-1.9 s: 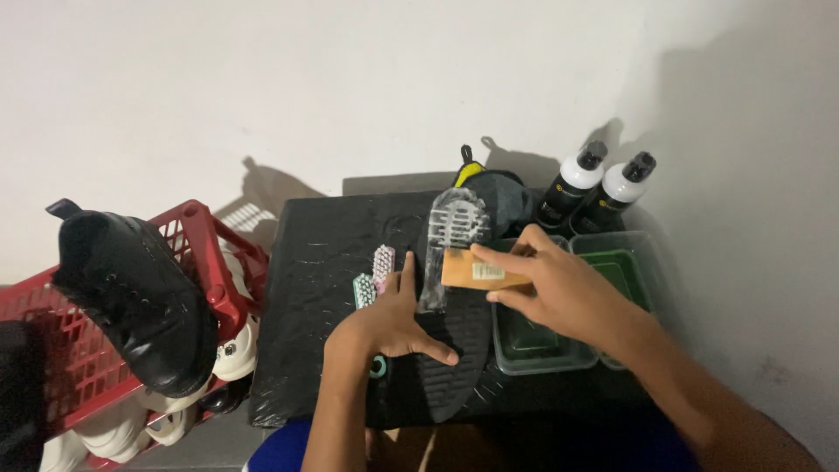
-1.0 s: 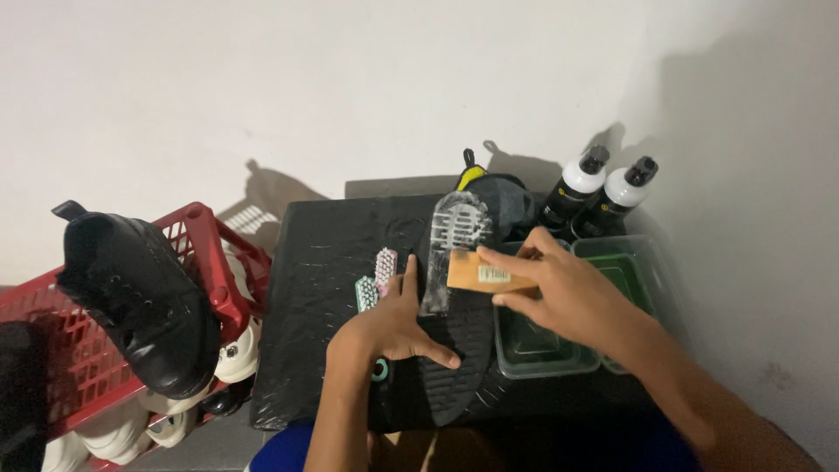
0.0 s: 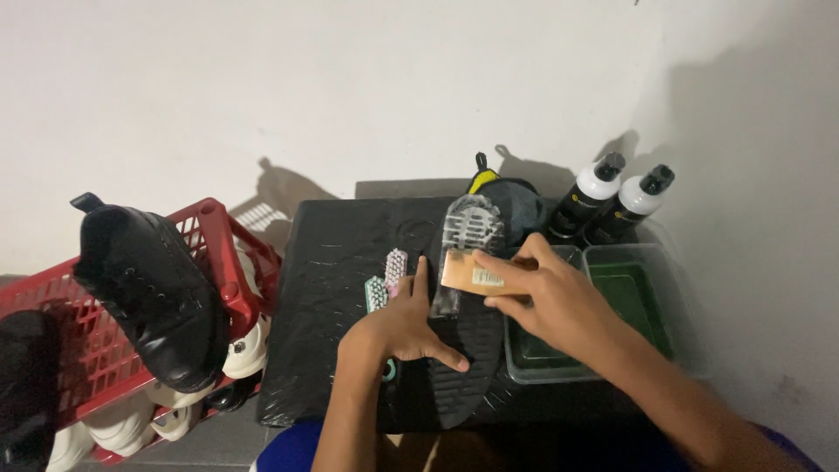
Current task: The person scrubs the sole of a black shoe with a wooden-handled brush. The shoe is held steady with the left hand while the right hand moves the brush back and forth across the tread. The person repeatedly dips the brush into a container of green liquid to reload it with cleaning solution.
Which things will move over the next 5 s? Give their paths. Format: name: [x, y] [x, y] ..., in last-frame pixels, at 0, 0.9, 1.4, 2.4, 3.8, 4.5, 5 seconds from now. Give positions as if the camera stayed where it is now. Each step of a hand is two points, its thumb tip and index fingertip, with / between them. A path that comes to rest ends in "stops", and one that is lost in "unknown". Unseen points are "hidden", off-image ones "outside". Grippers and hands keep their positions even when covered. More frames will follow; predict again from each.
wooden scrub brush with barcode sticker: [485, 275] [482, 276] [481, 277] [483, 272] [478, 287] [475, 297] [478, 290]
right hand: [495, 306]/[476, 258] [489, 307]/[469, 257] [490, 304]/[469, 257] [492, 301]/[471, 257] [487, 317]/[463, 266] [488, 329]/[463, 280] [487, 320]/[465, 272]

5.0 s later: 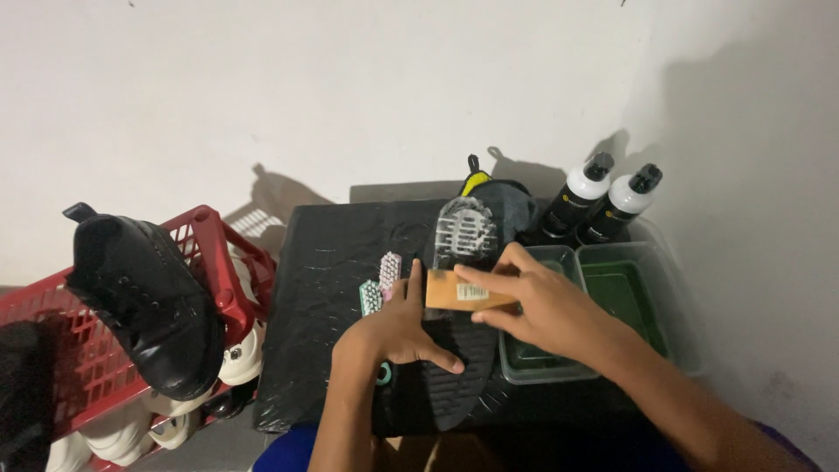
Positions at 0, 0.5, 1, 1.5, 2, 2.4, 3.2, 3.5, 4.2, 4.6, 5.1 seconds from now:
wooden scrub brush with barcode sticker: [472, 291] [471, 267] [475, 268] [485, 261] [480, 267] [473, 286] [474, 298] [476, 302] [480, 284] [484, 284] [627, 269]
right hand: [482, 322]/[459, 274] [480, 287]/[460, 247] [483, 293]/[465, 254] [494, 284]/[474, 246] [488, 293]/[470, 248] [481, 314]/[458, 268] [486, 323]/[458, 279] [489, 329]/[462, 282] [494, 313]/[468, 266] [494, 313]/[474, 262] [628, 292]/[652, 270]

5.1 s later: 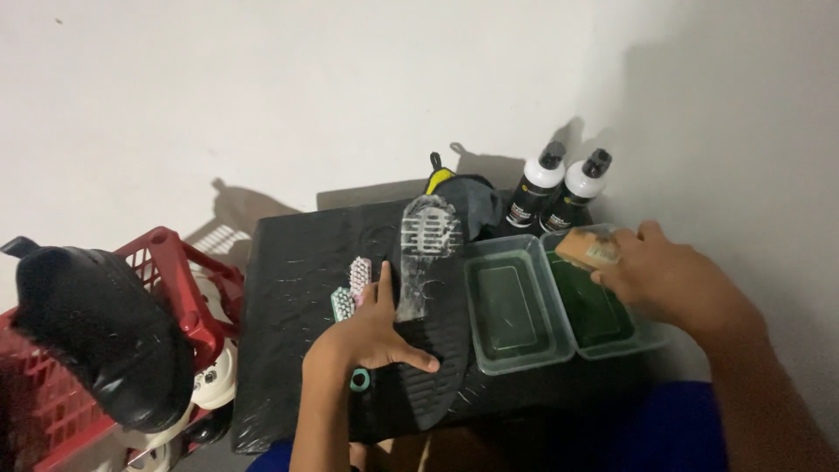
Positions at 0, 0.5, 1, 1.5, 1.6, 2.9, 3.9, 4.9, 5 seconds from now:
wooden scrub brush with barcode sticker: [593, 252] [593, 269] [499, 262] [495, 277] [499, 280] [499, 291] [491, 260] [473, 290] [474, 267]
right hand: [595, 274]/[617, 250] [595, 288]/[613, 272] [508, 292]/[499, 251] [511, 301]/[484, 251] [512, 300]/[487, 251] [511, 320]/[486, 267] [505, 286]/[483, 233] [491, 315]/[464, 263] [489, 298]/[465, 244]

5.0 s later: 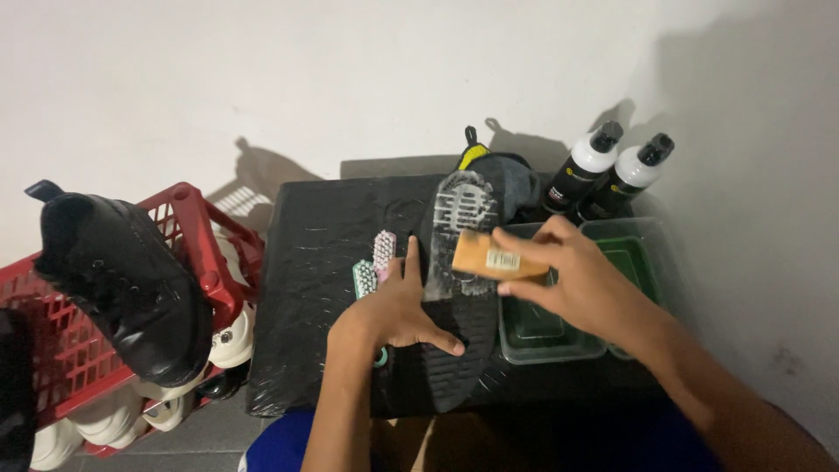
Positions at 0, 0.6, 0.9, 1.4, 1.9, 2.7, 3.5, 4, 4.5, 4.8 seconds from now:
wooden scrub brush with barcode sticker: [501, 258] [492, 256] [491, 257] [492, 235] [498, 242] [489, 262] [494, 243] [487, 258] [495, 255] [485, 259]
right hand: [514, 292]/[493, 233] [502, 289]/[484, 228] [502, 291]/[484, 233] [499, 263]/[487, 213] [506, 271]/[489, 217] [501, 289]/[481, 240] [506, 271]/[488, 218] [500, 286]/[479, 234] [507, 282]/[488, 230] [496, 285]/[477, 232]

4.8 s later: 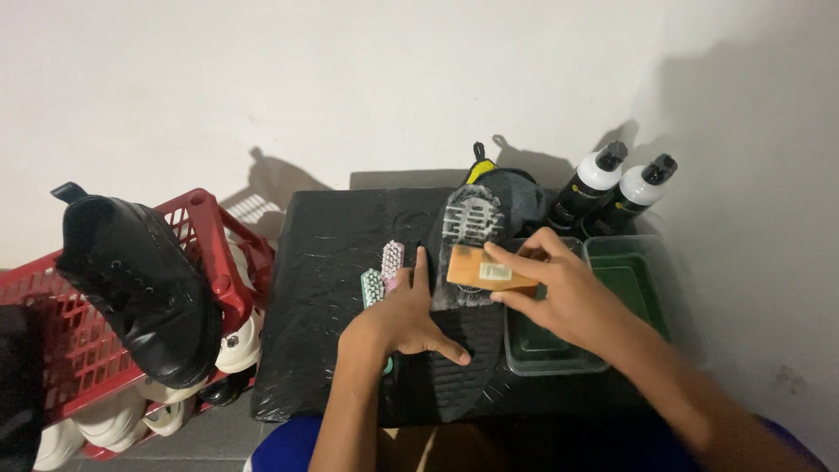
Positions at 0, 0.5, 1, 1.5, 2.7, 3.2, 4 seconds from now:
wooden scrub brush with barcode sticker: [493, 270] [482, 265] [488, 257] [479, 284] [487, 282] [503, 293] [516, 294]
right hand: [503, 295]/[485, 243] [490, 298]/[476, 242] [494, 284]/[482, 237] [491, 314]/[472, 262] [500, 310]/[478, 259] [519, 323]/[495, 271] [528, 324]/[506, 271]

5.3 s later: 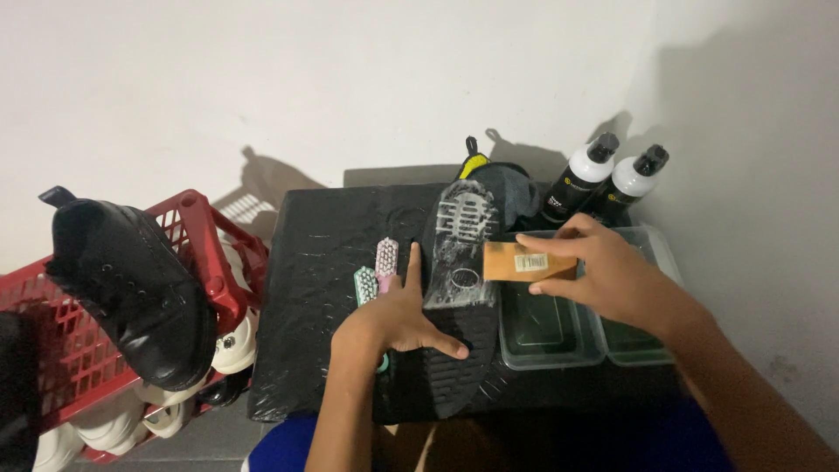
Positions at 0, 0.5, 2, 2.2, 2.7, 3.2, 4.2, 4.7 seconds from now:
wooden scrub brush with barcode sticker: [530, 261] [519, 278] [527, 241] [522, 255] [509, 264] [498, 253] [483, 252] [475, 271]
right hand: [540, 292]/[520, 237] [534, 309]/[509, 255] [536, 265]/[524, 215] [532, 281]/[517, 230] [520, 287]/[502, 237] [506, 280]/[495, 227] [487, 280]/[478, 229] [486, 302]/[465, 251]

